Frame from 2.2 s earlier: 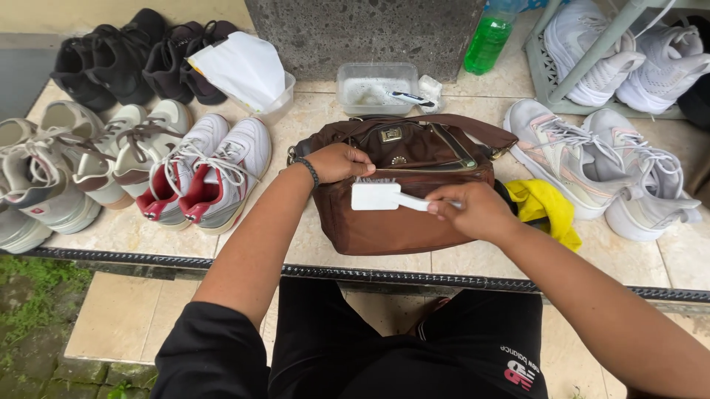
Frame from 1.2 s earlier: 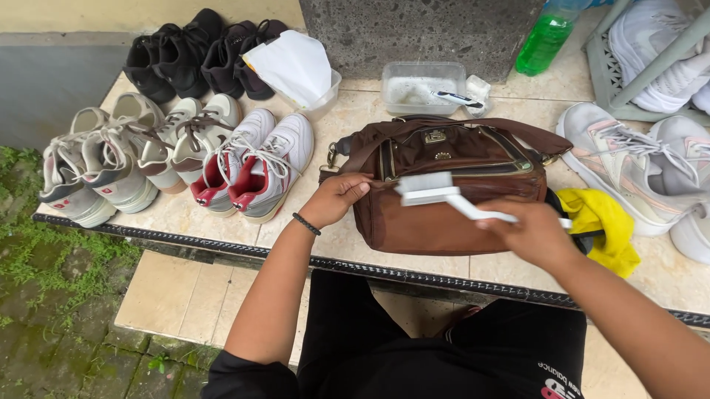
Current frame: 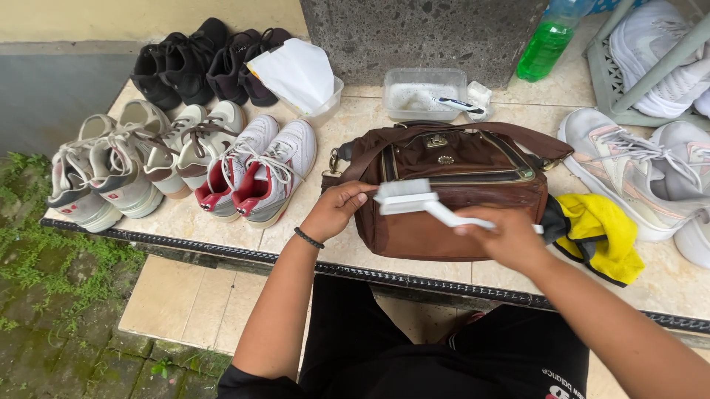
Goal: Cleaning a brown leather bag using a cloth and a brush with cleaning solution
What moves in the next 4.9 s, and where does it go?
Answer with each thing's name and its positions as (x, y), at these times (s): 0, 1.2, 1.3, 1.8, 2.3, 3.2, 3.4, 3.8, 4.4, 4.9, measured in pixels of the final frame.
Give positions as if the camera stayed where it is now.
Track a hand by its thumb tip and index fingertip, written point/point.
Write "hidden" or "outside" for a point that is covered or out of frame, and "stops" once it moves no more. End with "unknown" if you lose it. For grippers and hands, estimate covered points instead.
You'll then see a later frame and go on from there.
white scrub brush: (444, 212) (423, 216) (441, 213) (505, 224) (507, 219) (458, 216) (469, 220) (446, 216) (573, 210) (533, 216)
left hand: (365, 193)/(379, 189) (366, 194)/(377, 191) (363, 194)/(374, 189) (412, 187)/(417, 176) (407, 177)/(408, 177) (411, 180)/(412, 175) (408, 179)/(408, 175) (407, 180)/(407, 176) (477, 197)/(480, 163) (467, 171)/(468, 171)
right hand: (460, 234)/(457, 221) (437, 231)/(431, 219) (455, 230)/(451, 215) (524, 255)/(523, 238) (517, 239)/(516, 223) (468, 234)/(462, 220) (478, 237)/(475, 221) (456, 237)/(454, 222) (589, 242)/(585, 235) (539, 231)/(544, 225)

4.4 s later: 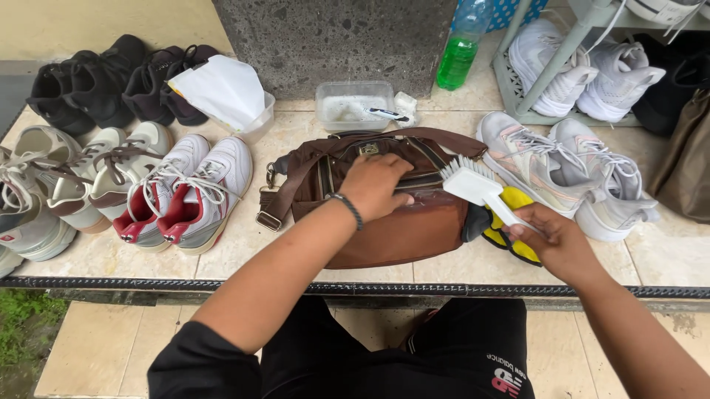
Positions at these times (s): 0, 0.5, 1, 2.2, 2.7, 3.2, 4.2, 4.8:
white scrub brush: (496, 203) (464, 212) (437, 221) (488, 220) (492, 217) (447, 138) (371, 109) (372, 109)
left hand: (413, 200)/(412, 167) (402, 176)/(403, 176) (403, 179)/(404, 179) (419, 178)/(409, 178) (420, 180)/(410, 179) (352, 205)/(351, 195) (353, 230)/(328, 207) (354, 231)/(328, 208)
right hand: (512, 230)/(508, 224) (470, 225)/(474, 219) (442, 235)/(444, 229) (498, 229)/(498, 224) (504, 229)/(506, 230) (449, 153)/(455, 136) (375, 117)/(375, 107) (377, 116)/(377, 108)

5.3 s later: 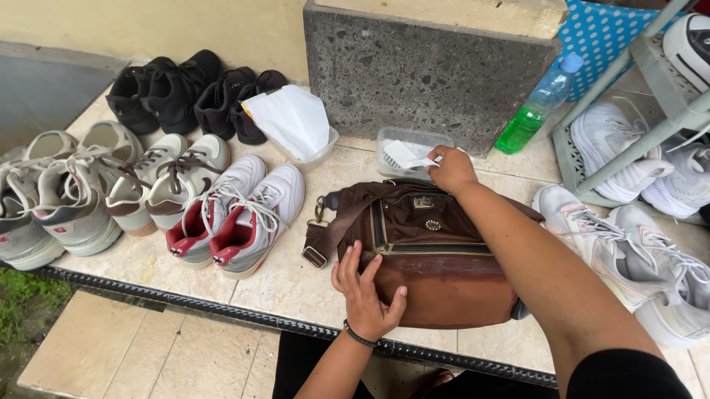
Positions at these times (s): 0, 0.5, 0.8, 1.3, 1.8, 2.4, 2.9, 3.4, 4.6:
white scrub brush: (423, 162) (423, 162) (420, 162) (437, 147) (450, 115) (445, 139) (496, 181) (491, 311) (422, 298)
left hand: (402, 286)/(381, 258) (402, 286)/(378, 256) (401, 285)/(377, 257) (400, 285)/(375, 256) (401, 285)/(375, 255) (400, 284)/(375, 254) (388, 280)/(373, 255) (382, 258)/(378, 250) (379, 250)/(375, 257)
right hand: (428, 168)/(429, 161) (427, 170)/(427, 161) (424, 170)/(425, 163) (444, 155)/(444, 145) (454, 126)/(460, 119) (447, 146)/(451, 144) (516, 189)/(507, 192) (507, 331)/(505, 316) (423, 312)/(422, 304)

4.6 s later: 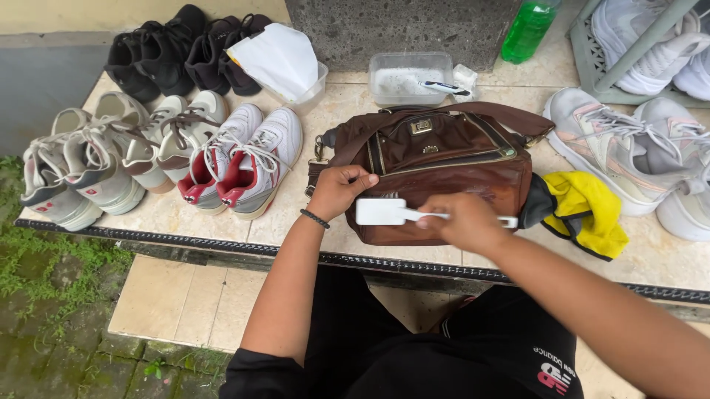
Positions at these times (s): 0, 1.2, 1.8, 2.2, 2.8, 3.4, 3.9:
white scrub brush: (419, 215) (475, 210) (508, 205) (540, 195) (519, 191) (519, 191) (483, 199)
right hand: (422, 228)/(420, 221) (479, 222)/(479, 205) (522, 217)/(521, 206) (553, 206)/(553, 194) (527, 199)/(531, 189) (527, 196)/(528, 186) (486, 209)/(484, 202)

